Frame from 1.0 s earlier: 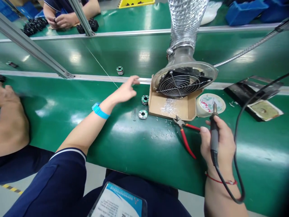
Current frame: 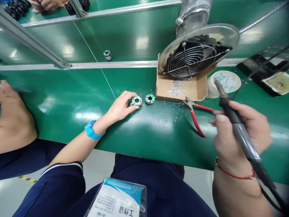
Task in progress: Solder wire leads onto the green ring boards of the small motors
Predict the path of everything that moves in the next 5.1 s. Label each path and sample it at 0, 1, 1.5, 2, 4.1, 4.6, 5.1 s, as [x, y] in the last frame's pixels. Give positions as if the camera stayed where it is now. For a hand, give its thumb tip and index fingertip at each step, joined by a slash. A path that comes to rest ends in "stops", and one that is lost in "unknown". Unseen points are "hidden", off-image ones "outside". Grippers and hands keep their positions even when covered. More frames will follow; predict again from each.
soldering iron: [237, 124] [204, 127] [198, 126] [180, 116] hidden [204, 121] [231, 121]
thin silver solder wire: [96, 61] [96, 61] [96, 61] [113, 77] [133, 88] stops
small motor with green ring board: [137, 101] [174, 130] [175, 130] [172, 115] stops
left hand: [138, 107]/[138, 99] [175, 140]/[179, 127] [175, 141]/[179, 126] [157, 120]/[162, 109] [167, 121]/[174, 110] [167, 121]/[175, 114] [164, 121]/[174, 112]
right hand: [213, 116]/[227, 102] [176, 122]/[174, 106] [178, 122]/[174, 112] [171, 121]/[169, 106] unknown

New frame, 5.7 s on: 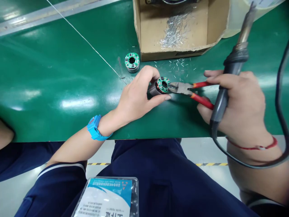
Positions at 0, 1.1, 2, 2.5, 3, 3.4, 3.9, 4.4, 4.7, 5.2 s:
soldering iron: [230, 75] [234, 63] [243, 67] [265, 169] [228, 163] [207, 140] [219, 113] [175, 96] [179, 100] [240, 82]
red-handled cutting pliers: [192, 92] [203, 60] stops
thin silver solder wire: [86, 41] [86, 41] [86, 41] [86, 41] [86, 41] [86, 41] [86, 41] outside [3, 1] [27, 39]
small motor with green ring board: [162, 86] outside outside outside outside outside outside outside hidden hidden
small motor with green ring board: hidden outside [99, 74] [162, 139] [171, 165] [159, 139] [161, 113] [162, 89] stops
left hand: [167, 95]/[159, 83] outside [106, 81]/[103, 69] [170, 152]/[167, 122] [177, 176]/[176, 141] [165, 151]/[166, 126] [163, 121]/[161, 105] [148, 101]/[150, 82] [146, 111]/[145, 74] [105, 34]/[106, 36]
right hand: [200, 101]/[203, 80] [212, 65]/[215, 50] [221, 61]/[233, 41] [191, 150]/[214, 123] [176, 153]/[174, 127] [160, 129]/[155, 108] [172, 113]/[183, 84] [160, 96]/[158, 79] [157, 98]/[155, 81] [197, 82]/[226, 50]

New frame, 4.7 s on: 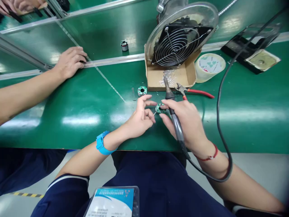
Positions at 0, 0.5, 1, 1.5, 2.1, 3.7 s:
soldering iron: [174, 116] [207, 107] [199, 109] [213, 117] [208, 120] [231, 99]
thin silver solder wire: [97, 69] [84, 79] [109, 41] [89, 81] [96, 78] [114, 83]
small motor with green ring board: [125, 45] [125, 45] [116, 49] [135, 81] stops
left hand: [152, 124]/[152, 99] [129, 76]/[129, 77] [118, 57]/[116, 50] [135, 93]/[136, 96] [149, 114]/[150, 116] [160, 116]/[164, 104]
right hand: [160, 115]/[158, 104] [185, 106]/[194, 91] [182, 103]/[187, 90] [188, 111]/[196, 100] [190, 118]/[190, 112] [205, 98]/[211, 80]

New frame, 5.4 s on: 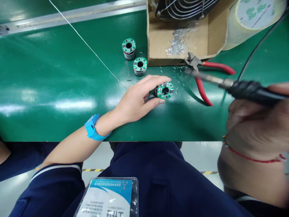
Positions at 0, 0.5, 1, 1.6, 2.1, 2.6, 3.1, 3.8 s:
soldering iron: hidden hidden hidden [234, 72] [234, 68] [222, 103] [207, 104] [207, 109]
small motor with green ring board: [164, 91] [165, 93] [151, 57] outside outside stops
small motor with green ring board: hidden hidden outside [87, 25] [93, 47] [131, 92] [164, 113] [167, 117]
left hand: [161, 100]/[171, 82] [161, 102]/[172, 84] [150, 75]/[150, 52] outside [102, 52]/[97, 42] [130, 100]/[136, 84] [166, 126]/[166, 104] [172, 131]/[169, 108]

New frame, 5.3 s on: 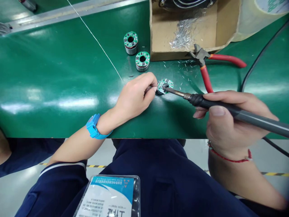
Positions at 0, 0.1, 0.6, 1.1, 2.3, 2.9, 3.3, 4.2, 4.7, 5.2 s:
soldering iron: [226, 110] [224, 109] [222, 100] hidden [240, 52] [246, 56] [252, 60] [245, 67] [247, 67] [249, 81]
thin silver solder wire: [97, 42] [95, 46] [98, 50] [45, 9] stops
small motor with green ring board: [143, 61] [143, 61] [143, 61] [143, 61] [143, 61] [143, 61] [143, 61] [143, 61] [145, 67] [179, 93]
small motor with green ring board: [131, 43] [131, 43] [131, 43] [131, 43] [131, 43] [131, 43] [131, 43] [121, 39] [125, 36] [125, 36]
small motor with green ring board: [165, 87] [165, 87] [165, 87] [164, 87] [139, 34] outside outside stops
left hand: [150, 89]/[154, 91] [153, 89]/[159, 84] [157, 93]/[167, 80] [159, 96]/[169, 82] [144, 56]/[137, 42] outside [130, 57]/[134, 37] [129, 61]/[123, 44] [142, 80]/[144, 61] [181, 107]/[176, 88]
right hand: [203, 105]/[204, 94] [203, 104]/[204, 93] [215, 99]/[210, 90] unknown

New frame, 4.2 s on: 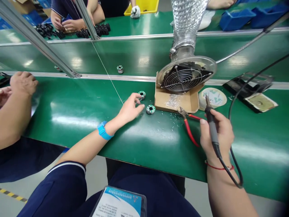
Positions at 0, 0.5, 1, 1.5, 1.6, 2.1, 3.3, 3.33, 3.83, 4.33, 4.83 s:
soldering iron: [212, 127] [212, 127] [201, 134] [196, 137] [196, 137] [192, 136] [203, 141] [202, 141] [200, 136] [224, 127] [210, 133]
red-handled cutting pliers: [188, 121] [188, 121] [188, 121] [188, 121] [188, 121] [188, 121] [188, 121] [188, 121] [188, 121] [188, 121] [193, 131]
thin silver solder wire: [107, 74] [107, 74] [107, 74] [107, 74] [107, 74] [117, 86] [131, 90] [131, 90] [130, 96] stops
small motor with green ring board: [150, 110] [152, 112] [170, 132] [172, 140] [172, 139] [170, 135] [166, 126] [166, 126] [165, 125] [165, 125] [166, 129]
left hand: [143, 105]/[142, 96] [149, 118]/[152, 107] [172, 141]/[170, 129] [174, 152]/[175, 137] [174, 153]/[175, 137] [170, 144]/[170, 132] [155, 126]/[160, 128] [156, 126]/[161, 128] [162, 130]/[166, 123] [160, 132]/[167, 121] [165, 135]/[168, 126]
right hand: [199, 122]/[209, 111] [199, 122]/[207, 111] [179, 131]/[182, 114] [173, 133]/[174, 118] [174, 133]/[175, 120] [170, 133]/[178, 117] [197, 139]/[193, 133] [197, 139]/[192, 132] [199, 133]/[192, 129] [213, 123]/[215, 110] [191, 138]/[195, 128]

